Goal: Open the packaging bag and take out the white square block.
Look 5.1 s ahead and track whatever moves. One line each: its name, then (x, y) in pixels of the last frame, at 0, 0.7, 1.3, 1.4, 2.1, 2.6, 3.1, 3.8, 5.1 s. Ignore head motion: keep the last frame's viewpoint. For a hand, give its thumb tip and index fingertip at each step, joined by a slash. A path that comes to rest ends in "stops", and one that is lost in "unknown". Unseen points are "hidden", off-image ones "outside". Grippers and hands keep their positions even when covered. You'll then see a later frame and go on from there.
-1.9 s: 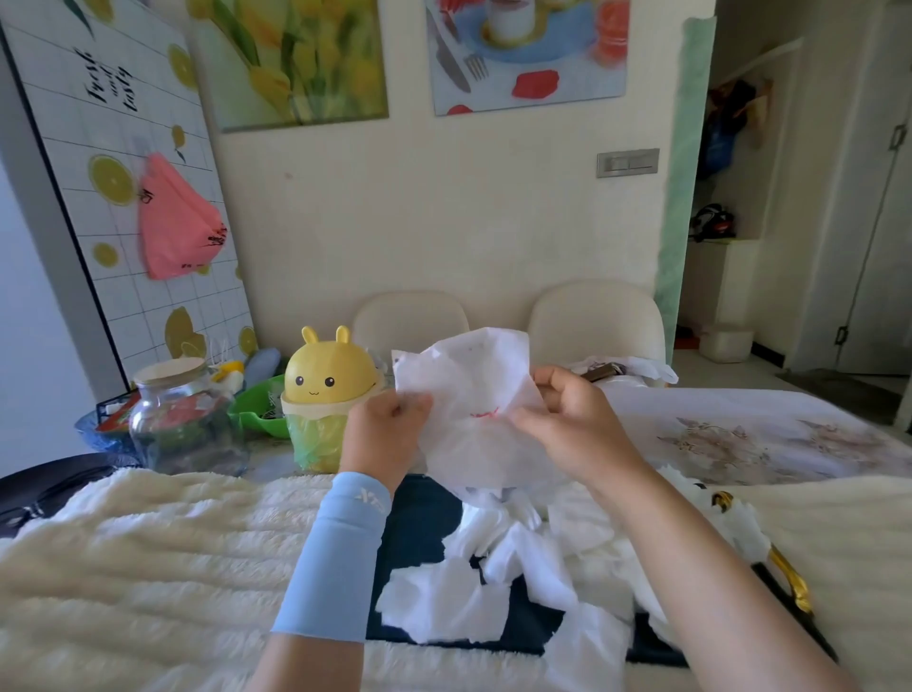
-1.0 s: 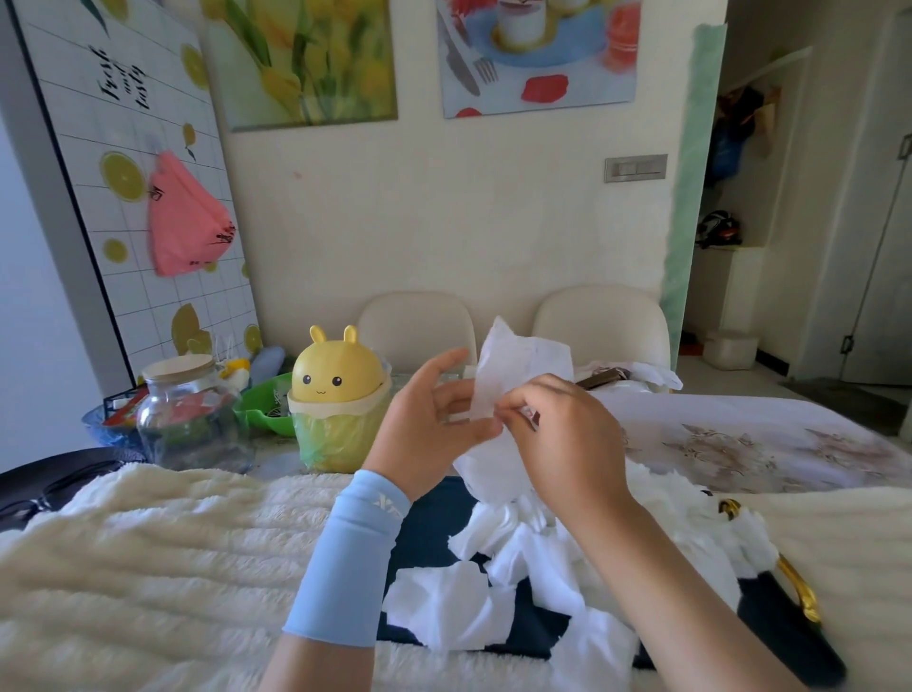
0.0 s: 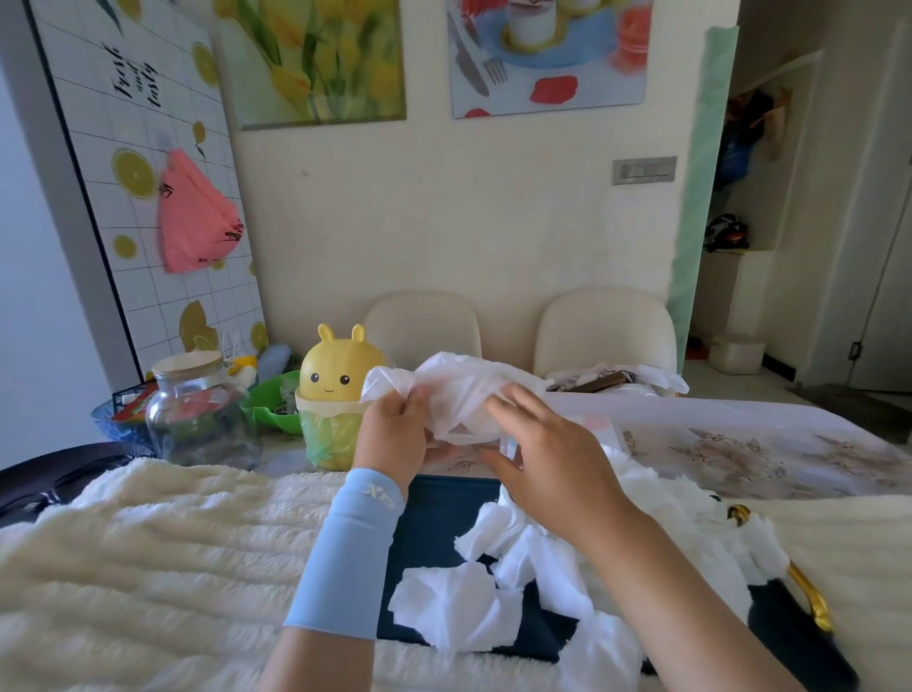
translucent white packaging bag: (456, 395) (453, 383) (480, 413) (483, 414) (481, 420) (492, 427) (458, 433) (447, 442) (411, 452)
clear plastic storage box: hidden hidden hidden hidden hidden hidden hidden (532, 455) (551, 449)
left hand: (422, 388)/(442, 397) (419, 391)/(441, 385) (412, 389)/(417, 381) (440, 414)/(442, 384) (422, 392)/(415, 375) (448, 443)/(452, 406) (414, 466)/(423, 382) (426, 449)/(440, 427) (533, 452)/(535, 415)
right hand: (485, 450)/(480, 418) (528, 386)/(533, 367) (536, 410)/(528, 370) (539, 411)/(514, 381) (520, 413)/(528, 393) (543, 414)/(530, 384) (512, 431)/(505, 368) (468, 420)/(460, 410) (568, 452)/(563, 423)

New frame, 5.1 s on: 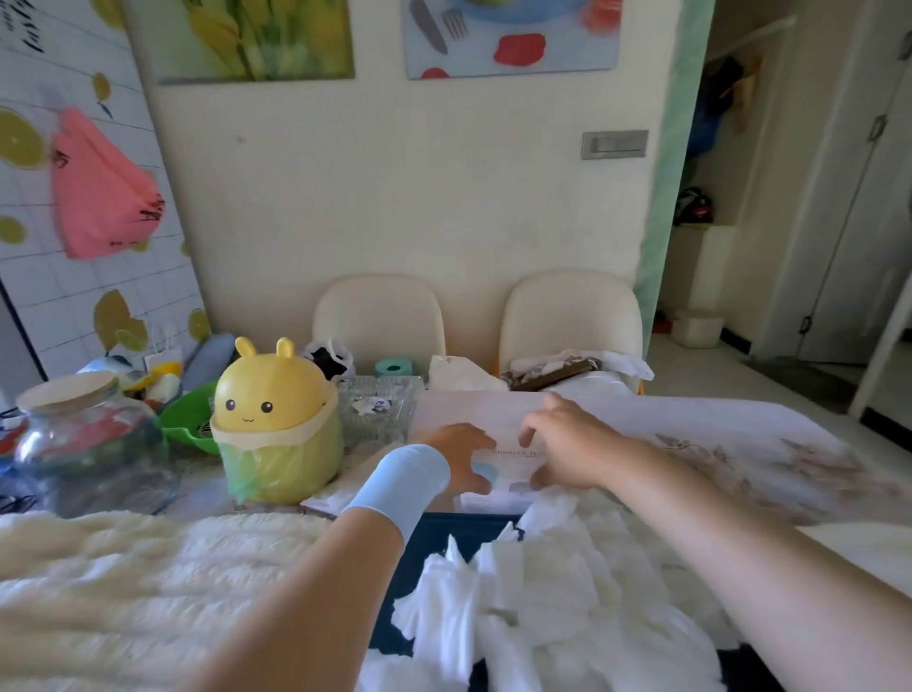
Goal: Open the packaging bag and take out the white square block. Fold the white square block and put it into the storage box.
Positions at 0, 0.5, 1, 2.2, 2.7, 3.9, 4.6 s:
clear plastic storage box: (509, 475) (506, 469) (505, 460) (516, 464) (537, 492) stops
white square cotton pads: hidden hidden hidden hidden hidden (522, 599) (552, 661)
left hand: (488, 482)/(493, 435) (491, 457)/(496, 431) (489, 470)/(493, 418) (515, 457)/(502, 413) (562, 531)/(551, 509) (508, 624)/(504, 553) (535, 685)/(546, 614)
right hand: (527, 484)/(522, 447) (527, 469)/(521, 442) (523, 451)/(532, 441) (539, 459)/(544, 426) (552, 506)/(563, 512) outside/(515, 523) (574, 670)/outside

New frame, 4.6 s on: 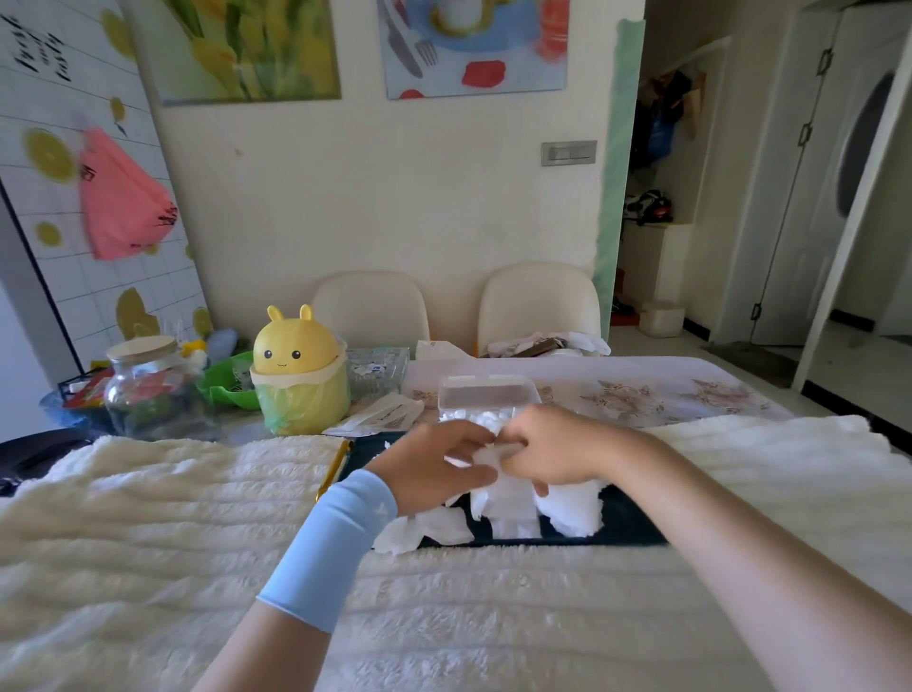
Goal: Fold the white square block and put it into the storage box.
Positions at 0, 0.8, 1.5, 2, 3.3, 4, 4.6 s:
white square cotton pads: (497, 459) (491, 377) (479, 382) (483, 376) (498, 367) (492, 359) (494, 360)
left hand: (488, 473)/(495, 442) (476, 363)/(489, 370) (471, 377)/(474, 371) (459, 369)/(465, 367) (489, 362)/(480, 358) (466, 356)/(473, 356) (475, 343)/(493, 358)
right hand: (509, 460)/(518, 475) (493, 362)/(488, 349) (523, 467)/(529, 458) (506, 363)/(503, 364) (502, 359)/(500, 360) (516, 342)/(506, 352) (501, 348)/(499, 350)

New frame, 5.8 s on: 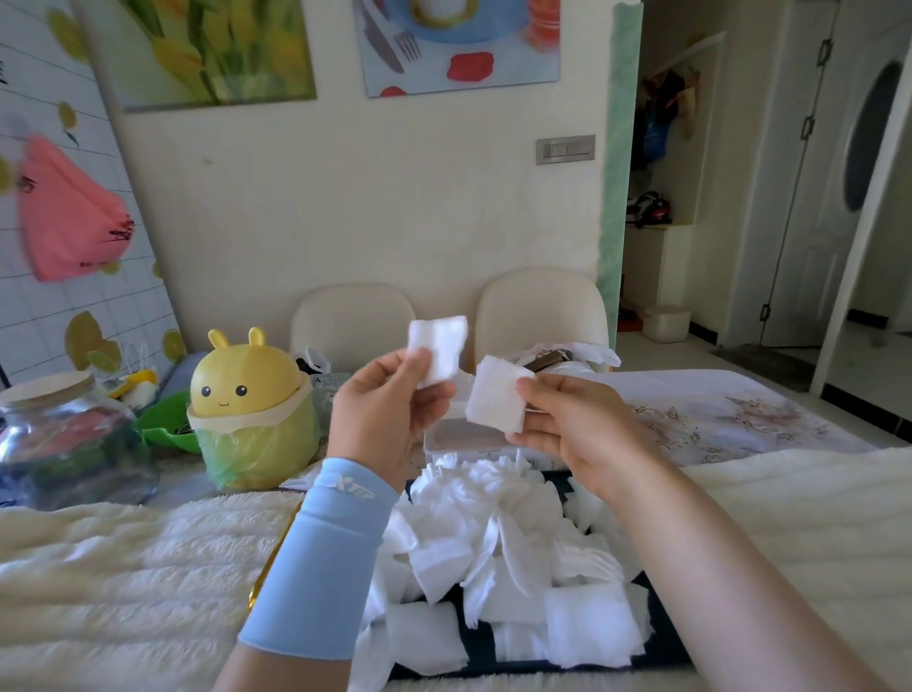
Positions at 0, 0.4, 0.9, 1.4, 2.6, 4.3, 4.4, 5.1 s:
white square cotton pads: (439, 350) (490, 396) (492, 396) (495, 405) (497, 420) (454, 419) (452, 420) (438, 435)
left hand: (425, 354)/(429, 360) (476, 392)/(476, 393) (481, 389)/(480, 409) (486, 397)/(473, 396) (477, 406)/(490, 410) (416, 422)/(418, 416) (424, 432)/(427, 424) (438, 415)/(441, 412)
right hand: (518, 383)/(514, 384) (514, 386)/(499, 380) (508, 386)/(493, 379) (497, 388)/(490, 381) (502, 415)/(496, 389) (467, 421)/(474, 405) (462, 424)/(468, 410) (444, 416)/(441, 429)

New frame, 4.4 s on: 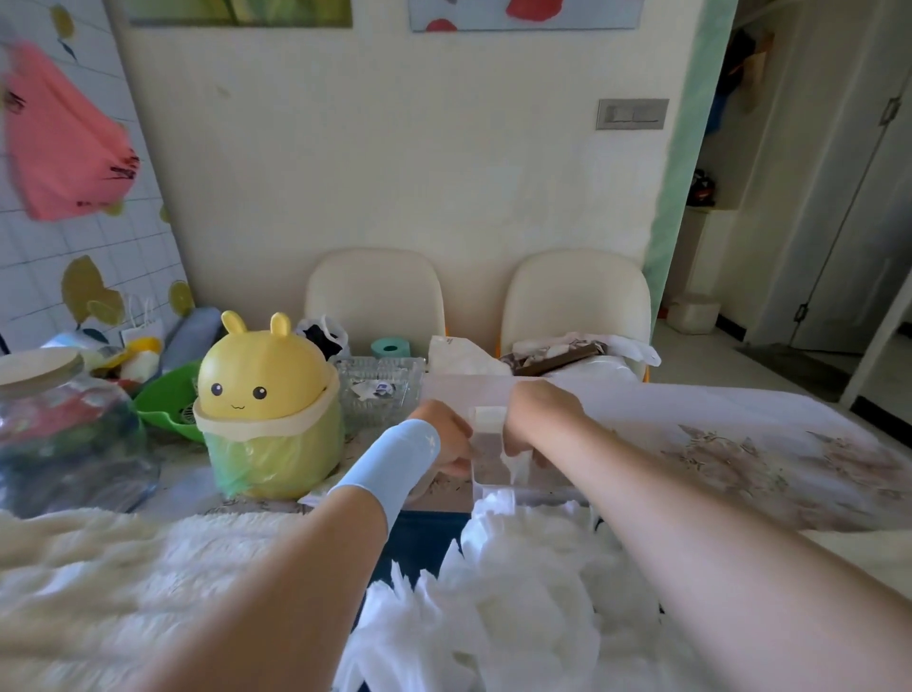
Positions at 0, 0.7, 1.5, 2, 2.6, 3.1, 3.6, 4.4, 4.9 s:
white square cotton pads: (502, 439) (485, 457) (489, 462) hidden hidden hidden hidden hidden hidden
white square cotton pads: hidden hidden hidden (516, 469) (624, 530) (588, 521) (591, 536) (562, 528) (526, 498)
left hand: (470, 454)/(472, 442) (487, 434)/(489, 430) (480, 494)/(463, 508) (501, 464)/(502, 443) (601, 500)/(610, 516) (547, 488)/(571, 505) (543, 501)/(553, 518) (537, 554)/(552, 511) (508, 482)/(517, 487)
right hand: (513, 447)/(521, 429) (493, 436)/(489, 451) (515, 485)/(555, 508) (517, 443)/(516, 439) (621, 505)/(618, 485) (603, 491)/(601, 467) (633, 498)/(644, 488) (595, 568)/(613, 575) (638, 638)/(625, 601)

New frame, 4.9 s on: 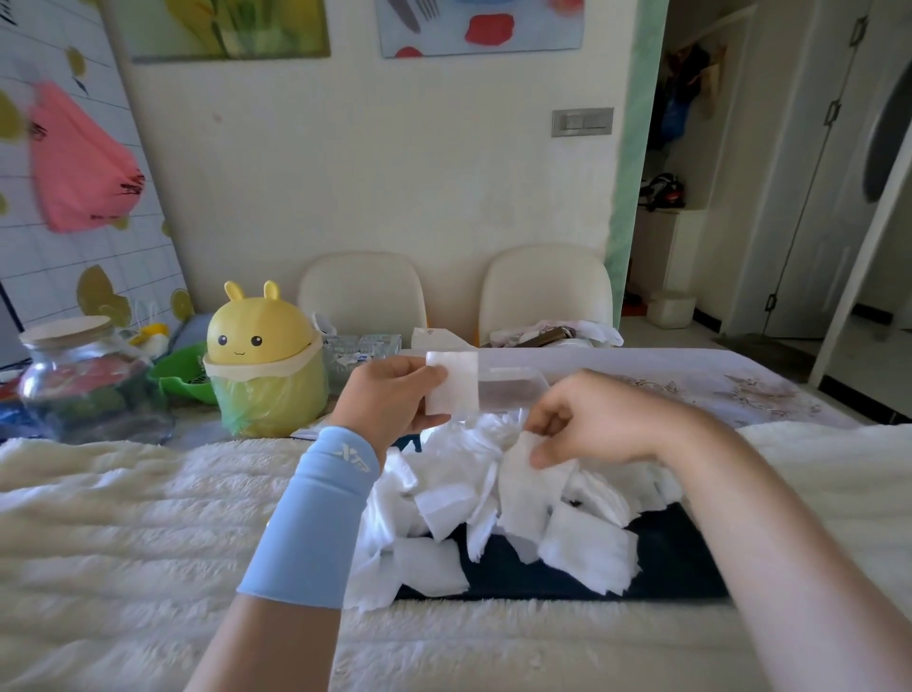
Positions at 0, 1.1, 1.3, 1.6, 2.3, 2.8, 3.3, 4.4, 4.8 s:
white square cotton pads: (452, 382) (500, 378) (470, 379) (459, 378) (498, 382) (498, 380) (482, 373) (492, 370) (504, 375)
left hand: (439, 372)/(445, 375) (502, 380)/(506, 374) (468, 399)/(469, 377) (446, 368)/(450, 371) (476, 363)/(491, 374) (484, 379)/(493, 381) (461, 373)/(466, 371) (507, 364)/(497, 362) (476, 365)/(499, 369)
right hand: (528, 466)/(522, 447) (500, 374)/(509, 358) (511, 394)/(515, 393) (514, 424)/(517, 419) (516, 354)/(512, 355) (507, 343)/(514, 377) (527, 332)/(519, 333) (501, 357)/(507, 335) (516, 349)/(511, 336)

